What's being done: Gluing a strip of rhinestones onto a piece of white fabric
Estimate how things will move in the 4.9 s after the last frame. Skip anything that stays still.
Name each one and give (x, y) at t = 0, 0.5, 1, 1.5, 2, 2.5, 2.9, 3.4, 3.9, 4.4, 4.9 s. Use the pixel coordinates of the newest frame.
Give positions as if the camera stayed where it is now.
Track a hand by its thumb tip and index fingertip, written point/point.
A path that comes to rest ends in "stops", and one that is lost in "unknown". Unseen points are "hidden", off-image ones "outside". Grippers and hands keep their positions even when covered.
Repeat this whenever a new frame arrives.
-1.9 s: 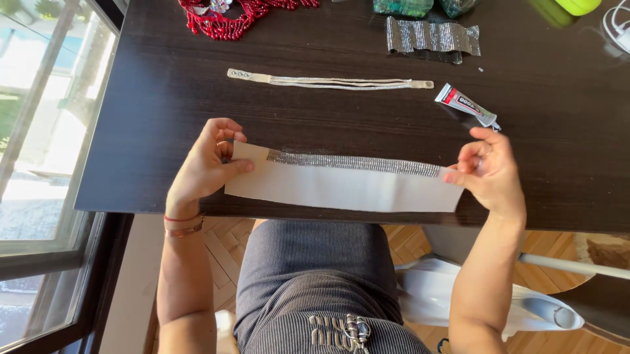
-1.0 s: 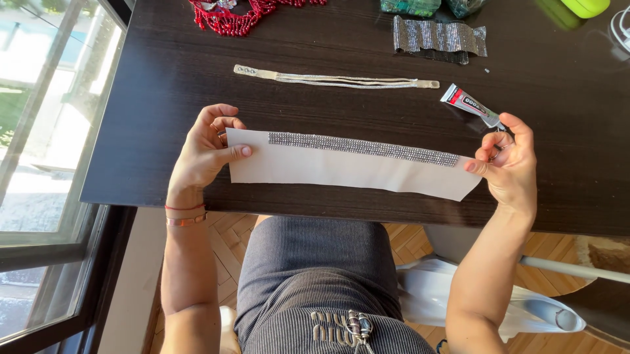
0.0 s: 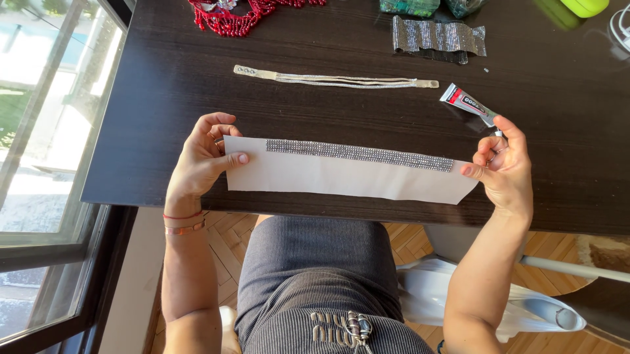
white fabric strip with rhinestone trim: (348, 169) (346, 193) stops
left hand: (246, 157)/(232, 123) (256, 182)/(233, 143) (345, 206)/(343, 171) (353, 203)/(348, 166) (351, 206)/(341, 162) (346, 207)/(330, 163) (341, 204)/(317, 159) (330, 206)/(304, 158) (314, 200)/(281, 153) (326, 207)/(302, 155) (357, 210)/(346, 164)
right hand: (464, 169)/(498, 119) (435, 182)/(461, 143) (340, 237)/(355, 175) (338, 240)/(355, 172) (347, 238)/(369, 171) (362, 234)/(398, 163) (372, 231)/(412, 162) (380, 230)/(423, 165) (388, 227)/(431, 166) (379, 232)/(420, 160) (333, 248)/(354, 166)

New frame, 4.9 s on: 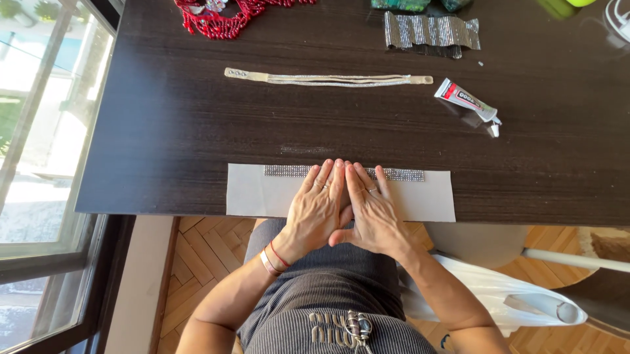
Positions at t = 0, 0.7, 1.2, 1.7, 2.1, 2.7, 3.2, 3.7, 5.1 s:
white fabric strip with rhinestone trim: (341, 193) (341, 193) (341, 193) (341, 193) (341, 193) (341, 193) (341, 193) (341, 193) (322, 200)
left hand: (354, 212)/(341, 166) (354, 210)/(338, 165) (354, 211)/(339, 164) (348, 211)/(327, 162) (306, 205)/(273, 162) (352, 212)/(335, 164) (321, 206)/(295, 161) (286, 206)/(242, 159) (228, 213)/(236, 177)
right hand: (331, 251)/(350, 167) (361, 237)/(392, 164) (349, 247)/(371, 163) (331, 249)/(349, 166) (326, 248)/(347, 164) (330, 250)/(343, 167) (352, 241)/(379, 166) (390, 230)/(429, 165) (417, 228)/(429, 189)

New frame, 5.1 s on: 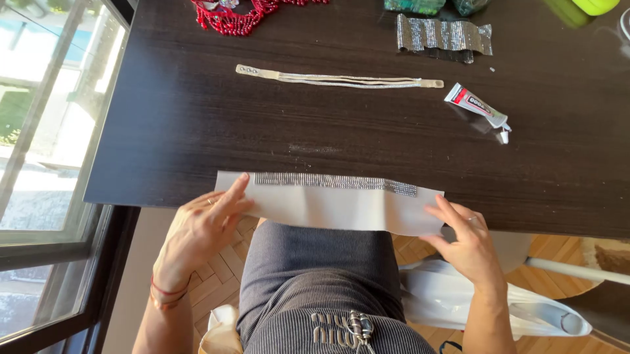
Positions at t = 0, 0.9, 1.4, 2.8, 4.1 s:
white fabric strip with rhinestone trim: (331, 202) (355, 142) (352, 139) stops
left hand: (236, 210)/(247, 174) (245, 147)/(248, 99) (256, 156)/(246, 96) (254, 137)/(253, 95) (258, 118)/(248, 61)
right hand: (423, 234)/(437, 196) (463, 161)/(502, 126) (442, 164)/(487, 128) (429, 173)/(482, 133) (446, 132)/(478, 90)

